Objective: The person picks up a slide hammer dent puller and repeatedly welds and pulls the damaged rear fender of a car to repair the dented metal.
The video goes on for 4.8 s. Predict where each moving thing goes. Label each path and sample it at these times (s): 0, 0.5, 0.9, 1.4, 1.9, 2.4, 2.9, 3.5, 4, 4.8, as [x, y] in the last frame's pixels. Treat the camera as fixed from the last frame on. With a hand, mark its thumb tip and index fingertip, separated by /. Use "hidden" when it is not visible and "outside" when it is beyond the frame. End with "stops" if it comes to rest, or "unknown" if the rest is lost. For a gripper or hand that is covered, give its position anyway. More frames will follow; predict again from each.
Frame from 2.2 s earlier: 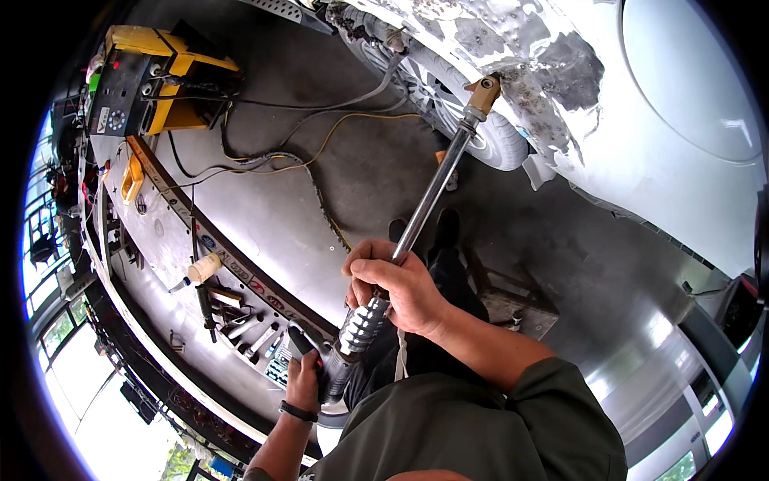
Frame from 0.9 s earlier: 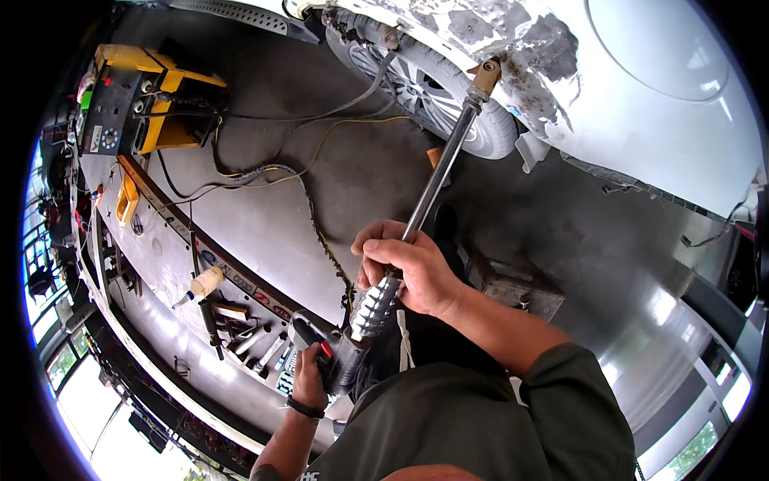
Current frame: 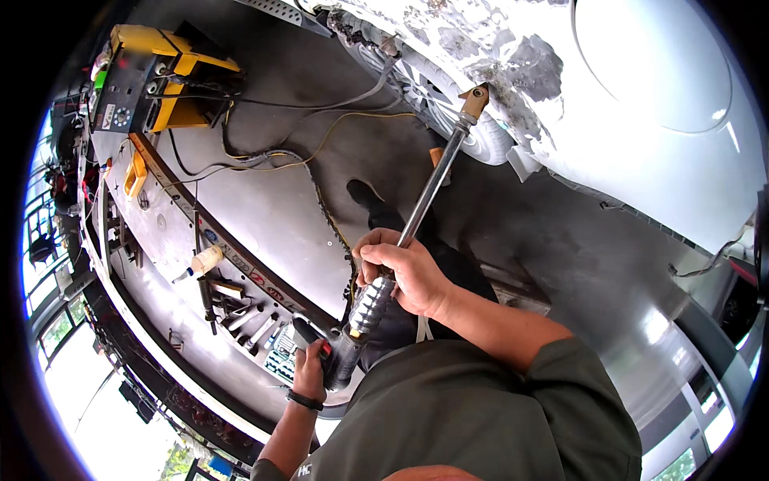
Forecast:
slide hammer dent puller: [405, 243] [409, 243] [397, 240] [379, 265] [398, 239] [394, 232] [380, 262] [402, 248] [397, 246] [417, 251]
left hand: [324, 354]/[319, 346] [323, 343]/[326, 343] [300, 342]/[316, 344] [280, 364]/[284, 357] [302, 335]/[310, 334] [289, 333]/[303, 334] [283, 349]/[293, 349] [305, 335]/[310, 333] [310, 330]/[324, 336] [336, 332]/[337, 326]
right hand: [366, 250]/[360, 254] [368, 249]/[362, 252] [420, 145]/[394, 146] [336, 284]/[325, 287] [361, 238]/[353, 246] [369, 225]/[353, 225] [346, 276]/[336, 279] [369, 253]/[364, 253] [368, 255]/[368, 250] [373, 253]/[374, 247]

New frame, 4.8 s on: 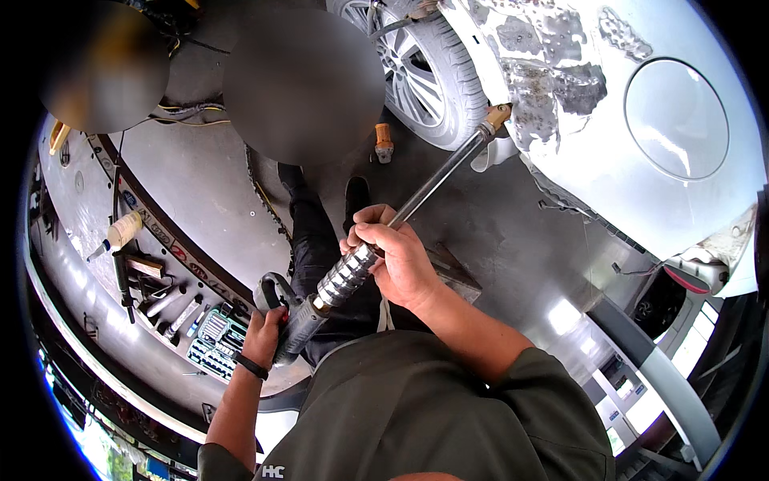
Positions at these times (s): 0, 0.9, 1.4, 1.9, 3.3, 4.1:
slide hammer dent puller: [390, 228] [270, 223] [175, 249] [222, 272] [255, 306] [275, 309]
left hand: [282, 318]/[281, 311] [241, 322]/[248, 323] [233, 340]/[251, 343] [307, 346]/[318, 353] [347, 370]/[350, 342] [350, 367]/[360, 344]
right hand: [363, 227]/[361, 220] [216, 222]/[219, 214] [140, 255]/[147, 258] [198, 280]/[208, 289] [238, 310]/[256, 313] [265, 305]/[285, 310]

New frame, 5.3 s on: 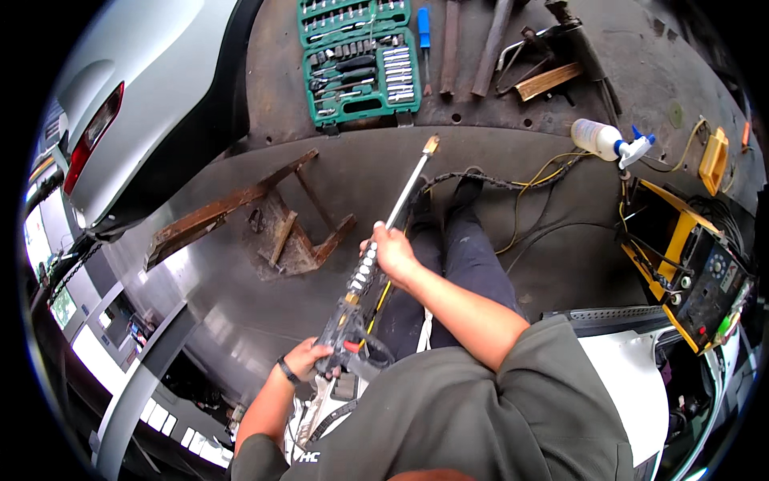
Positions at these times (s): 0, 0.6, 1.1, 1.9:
slide hammer dent puller: [376, 247] [373, 240] [373, 157] [405, 52]
left hand: [331, 351]/[346, 350] [330, 353]/[339, 347] [274, 267]/[267, 230] [284, 69]/[285, 62]
right hand: [376, 223]/[369, 243] [366, 224]/[355, 247] [362, 137]/[359, 146] [405, 54]/[402, 56]

